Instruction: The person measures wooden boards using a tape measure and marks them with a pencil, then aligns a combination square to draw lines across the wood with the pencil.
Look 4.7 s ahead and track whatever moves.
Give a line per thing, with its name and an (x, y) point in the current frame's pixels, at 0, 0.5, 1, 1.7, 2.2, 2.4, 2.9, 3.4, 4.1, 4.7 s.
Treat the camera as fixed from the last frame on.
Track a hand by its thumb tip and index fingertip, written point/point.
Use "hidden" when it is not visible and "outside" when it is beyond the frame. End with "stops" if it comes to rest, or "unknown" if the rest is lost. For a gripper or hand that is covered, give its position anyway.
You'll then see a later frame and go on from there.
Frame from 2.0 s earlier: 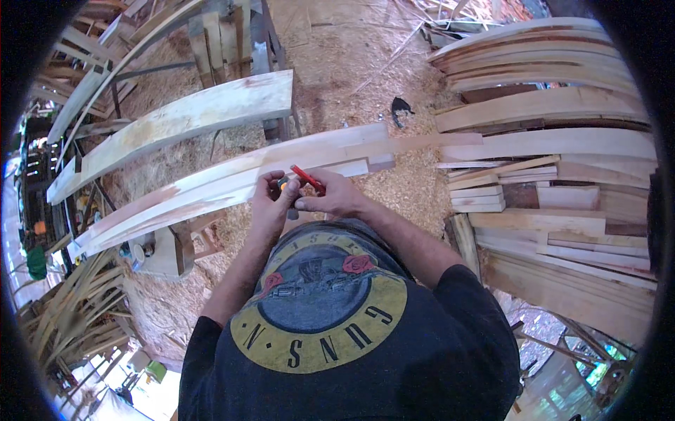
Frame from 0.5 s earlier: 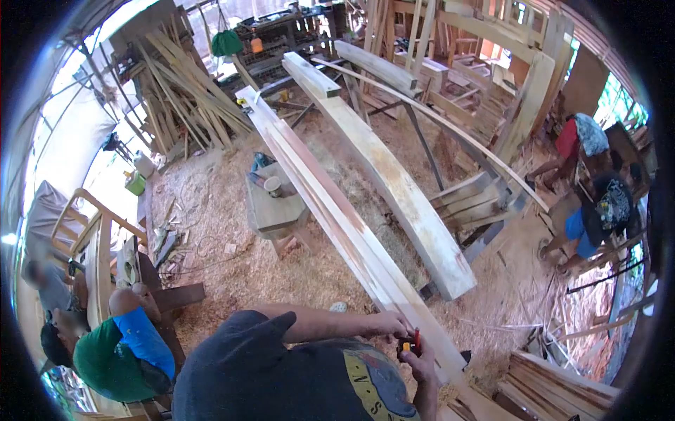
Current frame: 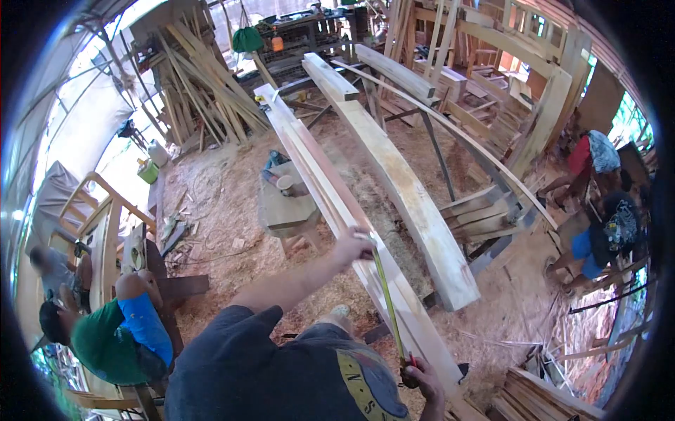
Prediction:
black and yellow tape measure: (408, 372) (430, 367) (395, 290) (367, 246) (360, 240) (358, 238) (357, 238) (358, 237) (359, 238) (367, 244)
red carpenter pencil: (413, 362) (437, 364) (400, 288) (373, 244) (370, 239) (368, 238) (369, 239) (370, 239) (369, 238) (373, 243)
left hand: (373, 240)/(365, 230) (302, 158)/(303, 159) (316, 163)/(316, 167) (311, 159)/(303, 155) (310, 157)/(304, 154) (309, 157)/(304, 153) (309, 157)/(303, 151) (308, 157)/(304, 152) (308, 159)/(306, 156) (307, 169)/(307, 167)
right hand: (409, 371)/(407, 364) (432, 367)/(435, 368) (398, 292)/(403, 294) (369, 248)/(377, 253) (365, 242)/(372, 247) (364, 241)/(370, 246) (365, 242)/(371, 246) (365, 242)/(372, 247) (365, 240)/(371, 245) (368, 247)/(376, 252)

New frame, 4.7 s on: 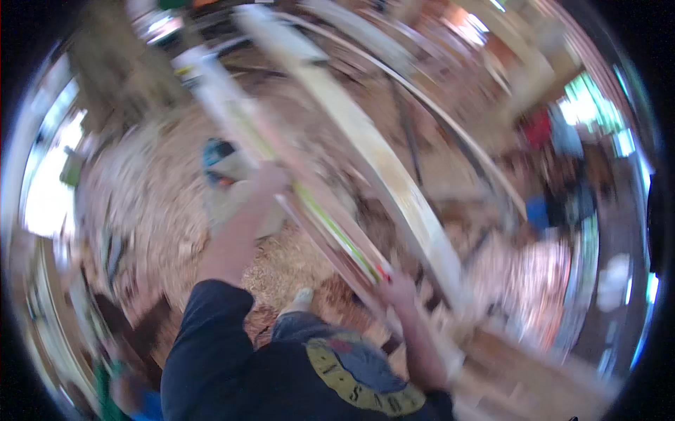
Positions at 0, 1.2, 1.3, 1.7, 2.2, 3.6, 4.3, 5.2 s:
black and yellow tape measure: (382, 281) (453, 370) (453, 370) (450, 369) (456, 371) (432, 340) stops
red carpenter pencil: (384, 275) (466, 369) (467, 368) (466, 366) (468, 366) (435, 332) stops
left hand: (281, 181)/(278, 177) (286, 167)/(276, 169) (286, 167)/(277, 170) (286, 167)/(277, 170) (280, 165)/(273, 169) (286, 174)/(273, 161) stops
right hand: (381, 283)/(387, 282) (462, 377)/(464, 374) (463, 377)/(464, 375) (461, 380)/(463, 376) (461, 374)/(467, 370) (429, 336)/(432, 336) stops

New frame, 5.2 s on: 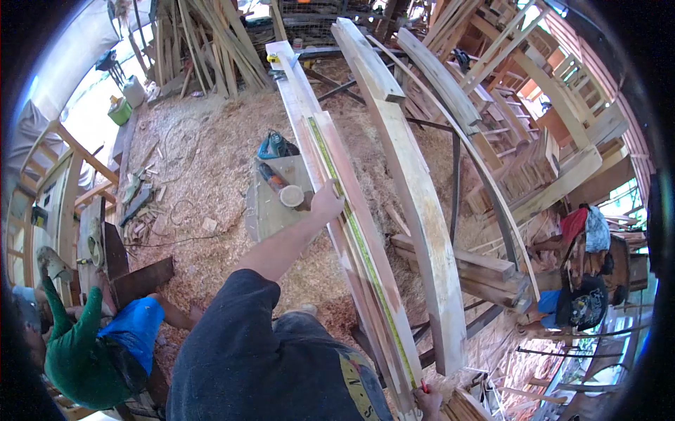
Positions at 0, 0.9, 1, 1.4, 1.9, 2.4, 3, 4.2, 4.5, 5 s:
red carpenter pencil: (425, 387) (425, 387) (425, 387) (424, 387) (425, 386) (425, 386) (417, 381) (455, 351) (467, 320) (467, 317)
left hand: (342, 197)/(335, 181) (342, 197)/(335, 181) (342, 197)/(336, 182) (342, 197)/(337, 183) (342, 198)/(337, 183) (342, 199)/(337, 183) (349, 208)/(348, 211) (388, 347)/(389, 338) (360, 351)/(361, 343) (300, 249)/(298, 242)
right hand: (417, 390)/(419, 392) (418, 390)/(419, 392) (418, 390)/(419, 391) (419, 390)/(419, 390) (418, 390)/(420, 391) (417, 390)/(418, 391) (413, 382)/(415, 385) (452, 350)/(451, 355) (463, 326)/(468, 328) (468, 321)/(475, 322)

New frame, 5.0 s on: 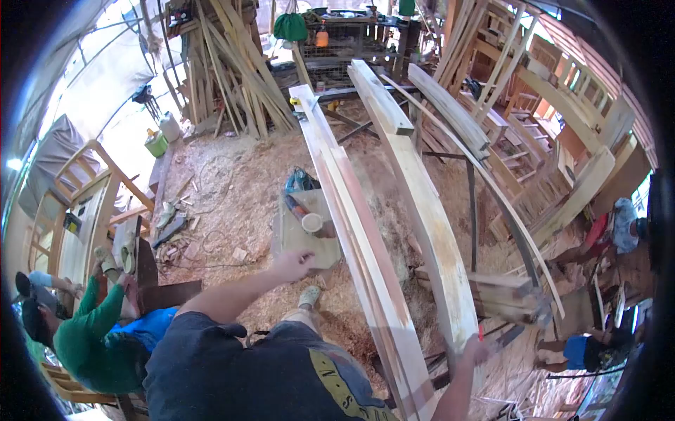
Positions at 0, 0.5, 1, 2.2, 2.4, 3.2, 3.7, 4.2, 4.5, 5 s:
red carpenter pencil: (481, 333) (385, 290) (379, 291) (381, 292) (383, 293) outside outside outside outside outside
combination square: (302, 106) (302, 106) (302, 106) (273, 138) (277, 153) (428, 379) (433, 404) outside outside outside
left hand: (312, 260)/(311, 255) (291, 135)/(288, 134) (304, 118)/(302, 112) (284, 150)/(280, 146) (288, 154)/(287, 151) (418, 364)/(420, 356) (422, 392)/(428, 384) outside/(417, 415) (459, 417)/(453, 407) (424, 419)/(438, 414)
right hand: (481, 337)/(489, 338) (381, 289)/(397, 286) (372, 292)/(396, 279) (375, 291)/(397, 288) (379, 296)/(398, 291) outside outside outside outside outside

